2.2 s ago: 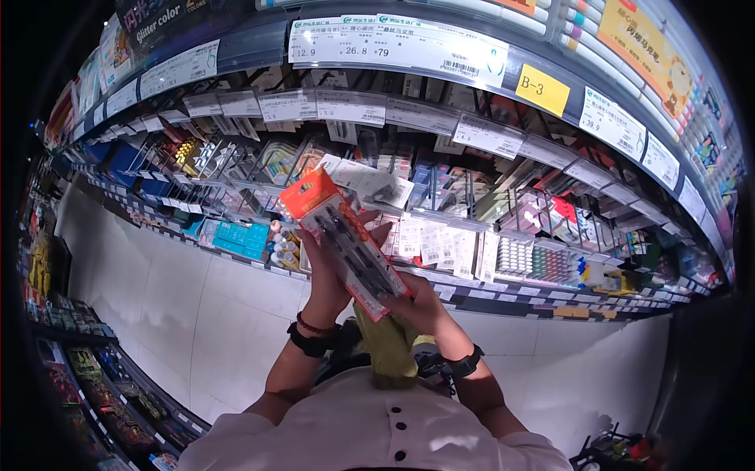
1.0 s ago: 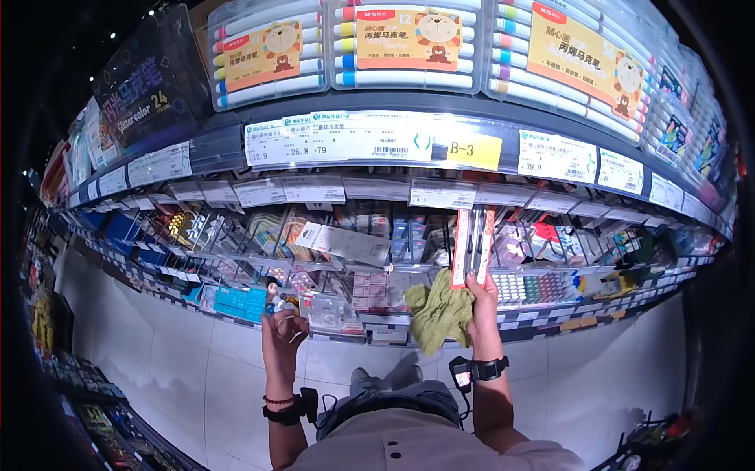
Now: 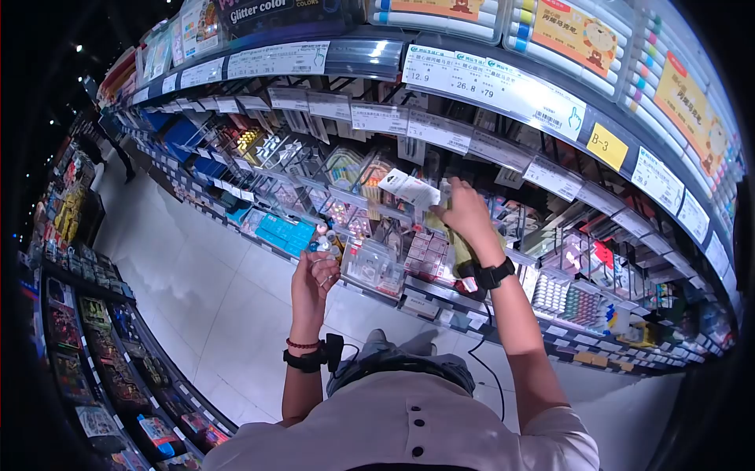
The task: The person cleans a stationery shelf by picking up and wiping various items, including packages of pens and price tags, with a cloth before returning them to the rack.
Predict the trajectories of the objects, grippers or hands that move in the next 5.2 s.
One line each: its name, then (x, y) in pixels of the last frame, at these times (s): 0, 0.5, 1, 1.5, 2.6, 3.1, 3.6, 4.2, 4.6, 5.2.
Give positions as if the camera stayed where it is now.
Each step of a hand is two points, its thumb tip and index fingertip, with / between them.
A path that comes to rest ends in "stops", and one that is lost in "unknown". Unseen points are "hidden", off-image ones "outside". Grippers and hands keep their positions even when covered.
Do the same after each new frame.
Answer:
green cleaning cloth: (461, 253) (428, 296) (514, 292) (475, 240) (435, 269) (441, 262) (443, 352) (452, 255) (469, 336) (528, 309)
orange pack of pens: (412, 191) (385, 221) (385, 253) hidden (385, 222) (416, 230) (424, 261) (390, 231) (405, 263) (569, 253)
left hand: (301, 255)/(323, 255) (369, 241)/(375, 227) (361, 224)/(403, 220) (437, 259)/(461, 248) (379, 234)/(415, 229) (404, 247)/(434, 232) (422, 260)/(435, 246) (385, 256)/(426, 241) (362, 241)/(410, 229) (428, 257)/(441, 249)
right hand: (437, 209)/(453, 195) (405, 271)/(409, 228) (520, 273)/(533, 262) (426, 296)/(438, 251) (425, 333)/(410, 312) (423, 315)/(444, 281) (454, 297)/(458, 318) (428, 318)/(418, 289) (482, 312)/(473, 303) (555, 279)/(553, 275)

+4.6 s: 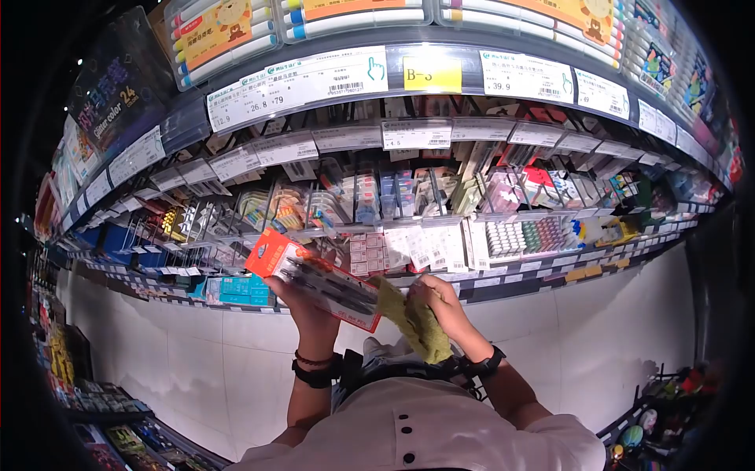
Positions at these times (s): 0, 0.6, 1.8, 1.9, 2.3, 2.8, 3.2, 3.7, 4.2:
green cleaning cloth: (415, 320) (464, 270) (450, 199) (454, 206) (511, 288) (442, 330) (388, 298) (366, 318) (413, 285)
orange pack of pens: (316, 280) (480, 196) (439, 165) (441, 168) hidden hidden hidden hidden hidden
orange pack of pens: (475, 244) (475, 244) (475, 244) (475, 244) (475, 244) (475, 244) (475, 244) (478, 242) (508, 273)
left hand: (265, 279)/(305, 249) (329, 267)/(344, 252) (286, 288)/(296, 280) (282, 291)/(293, 283) (290, 276)/(303, 270) (436, 340)/(440, 309) (370, 297)/(372, 288) (339, 312)/(343, 305) (395, 275)/(399, 262)
right hand: (418, 292)/(406, 287) (478, 229)/(476, 225) (451, 154)/(453, 161) (453, 165)/(464, 168) (561, 271)/(544, 265) (459, 291)/(449, 302) (481, 258)/(494, 252) (477, 259)/(493, 251) (535, 298)/(522, 291)

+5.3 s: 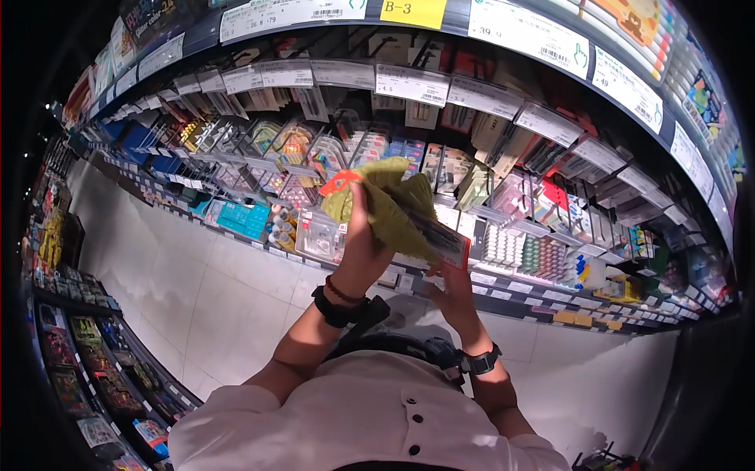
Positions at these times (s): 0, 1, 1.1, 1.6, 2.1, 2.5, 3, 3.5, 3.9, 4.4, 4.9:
green cleaning cloth: (392, 207) (428, 234) (427, 231) (415, 224) (416, 206) (415, 239) (417, 211) (435, 232) (413, 222) (421, 260) (401, 253)
orange pack of pens: (425, 233) (425, 202) (436, 197) (413, 166) (417, 142) (378, 183) (339, 167) (366, 182) (363, 178) (393, 193) (397, 216)
left hand: (355, 190)/(395, 182) (418, 224)/(427, 218) (448, 252)/(444, 230) (396, 200)/(413, 206) (410, 228)/(407, 213) (406, 227)/(398, 208) (379, 187)/(386, 171) (407, 202)/(403, 188) (365, 185)/(376, 175) (388, 205)/(395, 203) (399, 222)/(401, 195)
right hand: (421, 286)/(431, 246) (422, 253)/(451, 226) (429, 246)/(452, 226) (436, 240)/(429, 236) (446, 234)/(437, 243) (440, 247)/(449, 266) (479, 244)/(458, 224) (471, 242)/(449, 222) (445, 244)/(440, 232) (445, 231)/(433, 232) (437, 230)/(422, 215)

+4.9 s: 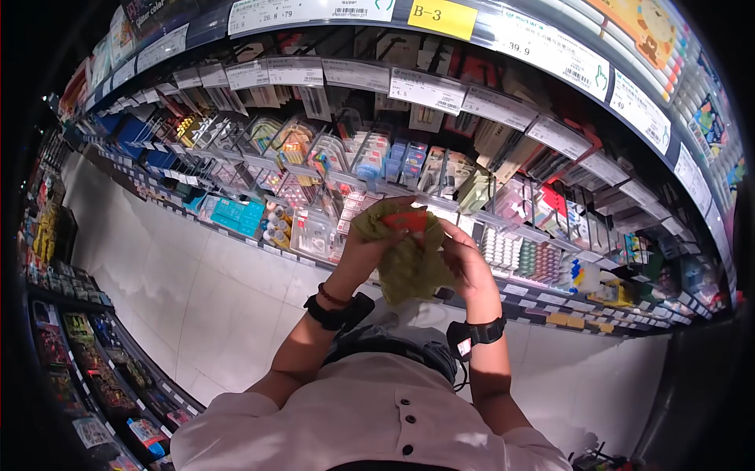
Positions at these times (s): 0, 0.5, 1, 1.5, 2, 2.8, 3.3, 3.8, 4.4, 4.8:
green cleaning cloth: (407, 259) (399, 288) (401, 241) (374, 245) (273, 199) (234, 225) (228, 223) (241, 227) (256, 248) (300, 251)
orange pack of pens: (405, 221) (413, 256) (366, 215) (345, 206) (484, 191) (462, 174) (462, 175) hidden hidden hidden
orange pack of pens: hidden (460, 243) (460, 243) (460, 243) (460, 243) (460, 243) (460, 243) (460, 243) (465, 238) (450, 263)
left hand: (408, 229)/(409, 202) (409, 226)/(409, 240) (329, 191)/(353, 194) (305, 196)/(333, 188) (215, 188)/(236, 171) (188, 206)/(208, 196) (180, 212)/(201, 198) (184, 213)/(207, 199) (209, 218)/(233, 214) (270, 217)/(280, 219)
right hand: (444, 236)/(428, 221) (401, 257)/(416, 270) (433, 274)/(426, 268) (422, 275)/(410, 267) (501, 227)/(483, 212) (473, 200)/(457, 188) (471, 200)/(457, 189) (492, 208)/(486, 207) (451, 247)/(475, 255) (461, 296)/(468, 302)

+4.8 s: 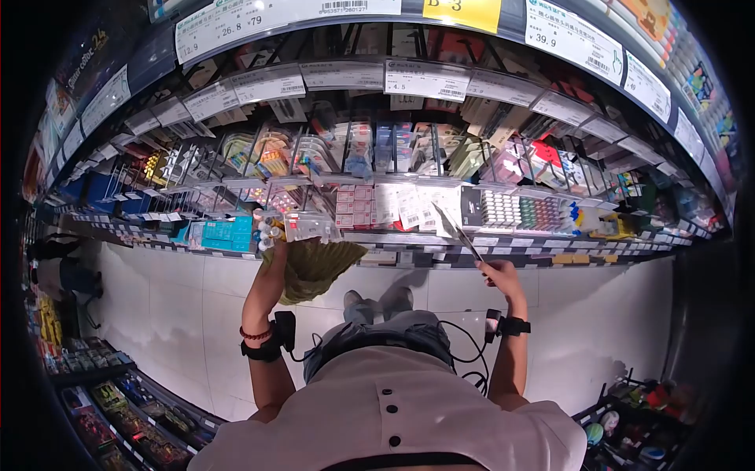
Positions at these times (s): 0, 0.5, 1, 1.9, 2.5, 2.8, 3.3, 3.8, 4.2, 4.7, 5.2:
green cleaning cloth: (315, 267) (347, 233) (323, 253) (336, 202) (382, 217) (380, 233) (336, 247) (337, 253) (397, 210) (384, 252) (397, 266)
orange pack of pens: (459, 235) (362, 224) (335, 217) (343, 213) (357, 248) (344, 257) (306, 184) (315, 218) (402, 141) (418, 197) (424, 219)
left hand: (275, 243)/(284, 239) (298, 198)/(326, 173) (291, 218)/(306, 200) (304, 195)/(318, 180) (315, 206)/(322, 186) (310, 214)/(318, 193) (314, 217)/(301, 183) (270, 198)/(283, 187) (370, 230)/(368, 210) (380, 274)/(385, 265) (377, 284)/(389, 277)
right hand: (479, 266)/(484, 269) (417, 290)/(405, 243) (375, 264)/(347, 269) (388, 227)/(351, 271) (404, 225)/(384, 214) (403, 226)/(381, 210) (353, 268)/(344, 240) (366, 281)/(351, 261) (392, 217)/(396, 198) (452, 173)/(438, 177) (469, 167)/(449, 178)

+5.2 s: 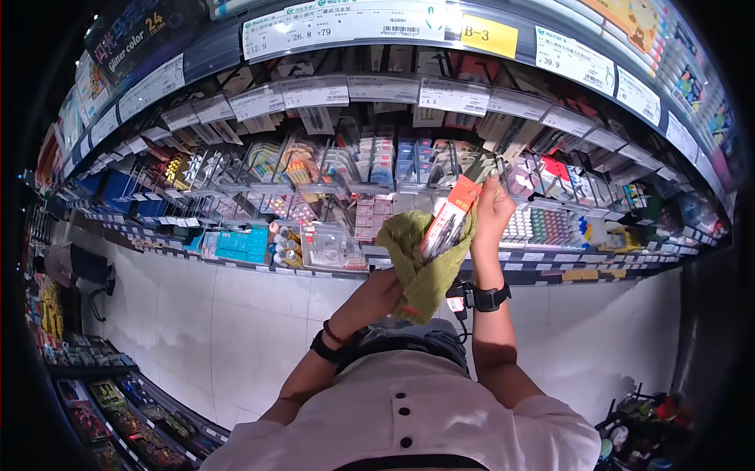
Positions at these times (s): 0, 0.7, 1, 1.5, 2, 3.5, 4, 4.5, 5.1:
green cleaning cloth: (422, 266) (392, 264) (374, 276) (314, 261) (292, 266) (323, 229) (342, 228) (378, 226) (367, 223)
orange pack of pens: (447, 224) (441, 217) (482, 174) (467, 161) hidden hidden hidden hidden hidden
orange pack of pens: (460, 223) (460, 223) (460, 223) (460, 223) (460, 223) (475, 239) (357, 221) (398, 268) (381, 245)
left hand: (403, 284)/(414, 278) (400, 272)/(397, 274) (366, 267)/(367, 266) (303, 257)/(309, 254) (241, 273)/(253, 253) (278, 237)/(302, 211) (310, 211)/(340, 195) (357, 209)/(376, 195) (350, 200)/(353, 187)
right hand: (488, 175)/(470, 186) (460, 204)/(444, 204) (512, 149)/(494, 156) (493, 123)/(488, 139) (482, 192)/(480, 205) (534, 277)/(517, 262) (421, 285)/(402, 280) (429, 250)/(412, 233) (398, 259)/(392, 256)

